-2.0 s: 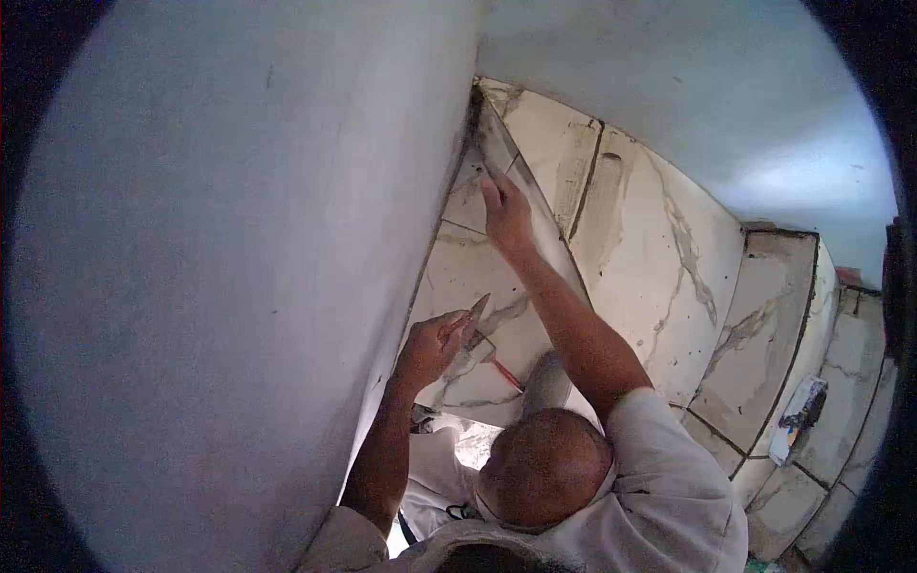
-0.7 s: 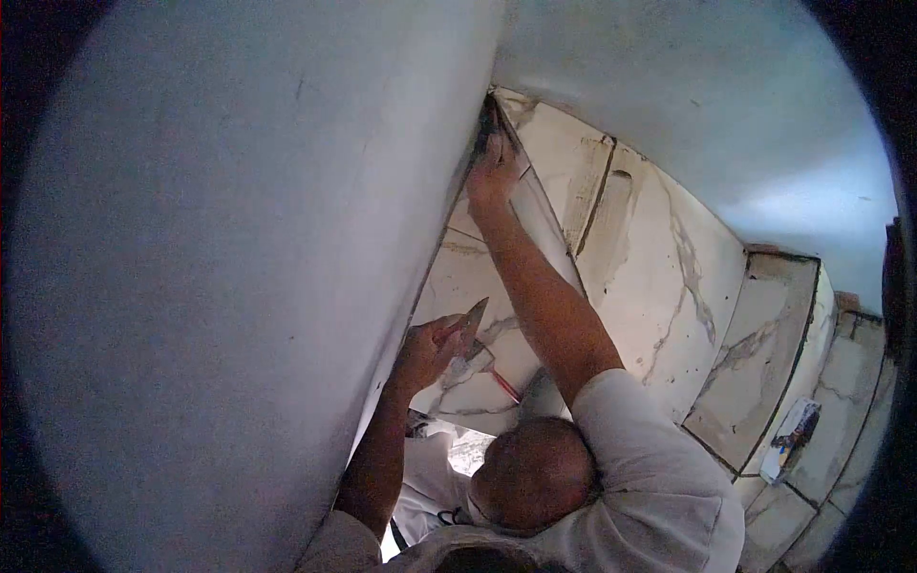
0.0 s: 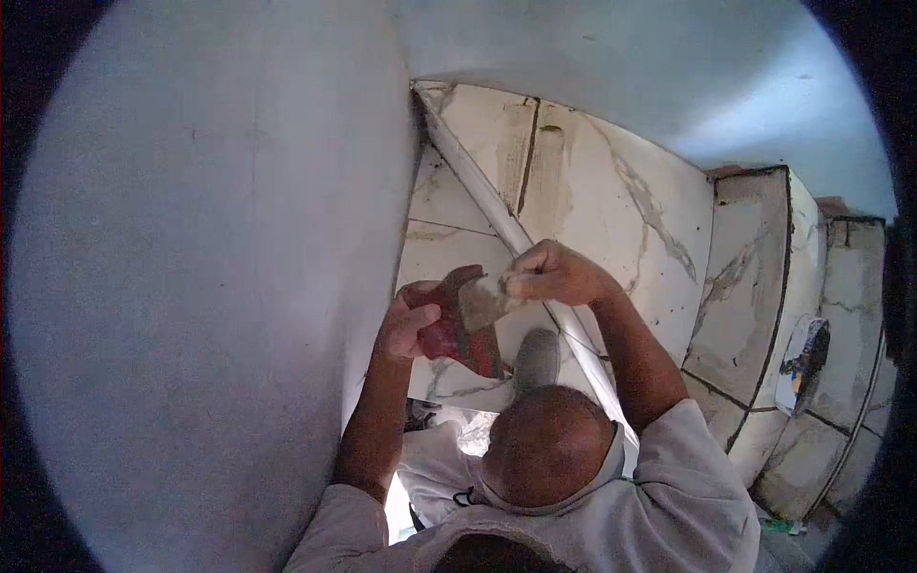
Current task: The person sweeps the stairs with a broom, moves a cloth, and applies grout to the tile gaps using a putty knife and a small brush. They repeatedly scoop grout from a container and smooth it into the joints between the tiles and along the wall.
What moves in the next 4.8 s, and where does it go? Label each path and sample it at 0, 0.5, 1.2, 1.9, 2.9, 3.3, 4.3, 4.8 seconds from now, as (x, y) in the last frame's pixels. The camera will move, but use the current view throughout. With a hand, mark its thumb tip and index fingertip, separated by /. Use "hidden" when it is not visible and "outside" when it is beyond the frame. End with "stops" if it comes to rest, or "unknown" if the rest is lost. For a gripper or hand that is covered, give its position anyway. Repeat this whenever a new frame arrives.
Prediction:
red plastic spreader: (456, 329) (422, 260) (431, 294) (433, 297) (430, 295) (428, 295) (424, 293) (432, 318)
metal putty knife: (493, 298) (491, 251) (433, 172) (418, 108) (416, 104) (430, 102) (459, 179) (497, 268)
left hand: (433, 306)/(455, 286) (402, 267)/(406, 244) (424, 301)/(426, 286) (426, 299)/(428, 288) (420, 300)/(423, 287) (418, 299)/(421, 288) (413, 294)/(413, 279) (404, 309)/(430, 279)
right hand: (510, 283)/(520, 297) (526, 283)/(509, 240) (448, 196)/(447, 176) (425, 116)/(424, 119) (421, 121)/(423, 111) (426, 112)/(428, 109) (475, 196)/(472, 205) (522, 260)/(540, 272)

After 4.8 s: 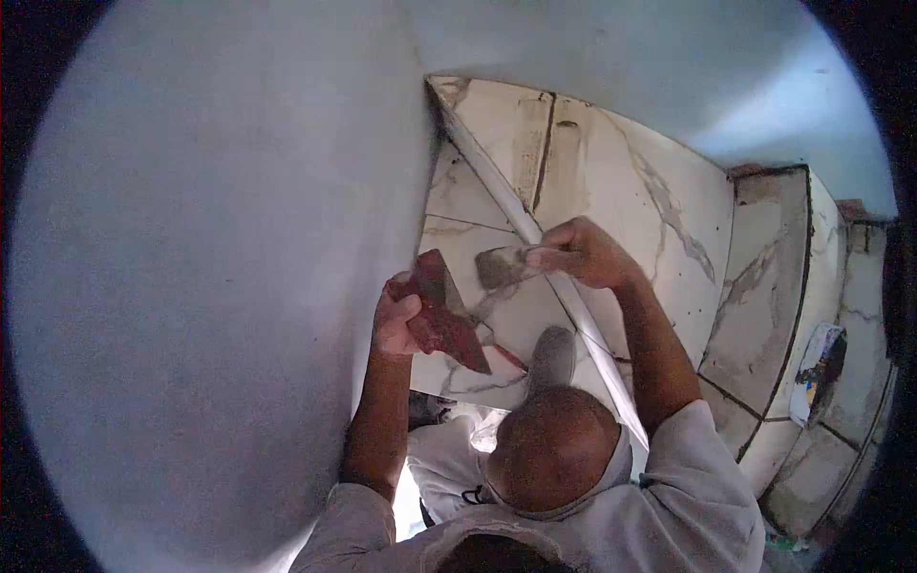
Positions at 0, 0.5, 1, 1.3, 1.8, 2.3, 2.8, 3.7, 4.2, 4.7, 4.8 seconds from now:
red plastic spreader: (441, 314) (422, 131) (435, 103) (441, 108) (429, 119) (429, 140) (435, 119) (434, 113) (424, 142) (424, 106) (422, 105)
metal putty knife: (509, 265) (631, 190) (659, 217) (665, 216) (656, 201) stops
left hand: (413, 305)/(440, 275) (442, 154)/(427, 139) (445, 116)/(422, 102) (445, 116)/(424, 96) (444, 142)/(426, 122) (441, 163)/(434, 135) (440, 139)/(434, 117) (431, 129)/(422, 112) (430, 157)/(427, 143) (426, 114)/(428, 107) (424, 114)/(431, 107)
right hand: (534, 258)/(553, 270) (643, 206)/(637, 226) (667, 225)/(662, 250) (671, 228)/(666, 247) (661, 213)/(655, 233) (660, 206)/(653, 225) (658, 207)/(657, 226) (666, 209)/(656, 222) (666, 209)/(659, 231) stops

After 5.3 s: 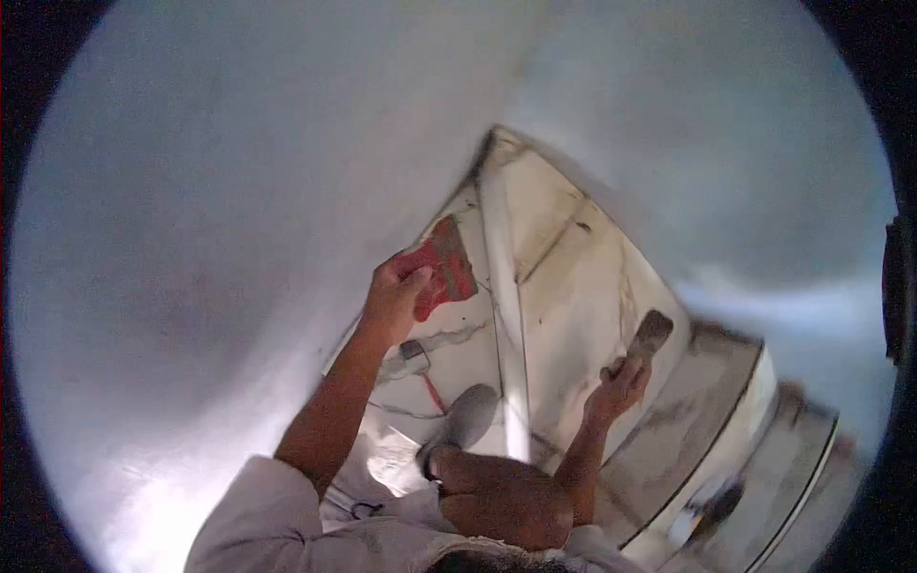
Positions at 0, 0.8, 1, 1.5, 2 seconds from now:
red plastic spreader: (441, 266) (681, 499) (714, 492) (733, 472) (736, 480)
metal putty knife: (646, 342) (727, 545) (733, 517) hidden hidden
left hand: (428, 268)/(431, 247) (706, 477)/(714, 473) (740, 470)/(740, 475) (740, 454)/(736, 474) (742, 458)/(742, 477)
right hand: (639, 354)/(629, 352) (743, 551)/(743, 549) (747, 520)/(746, 520) (740, 506)/(743, 499) (736, 511)/(739, 506)

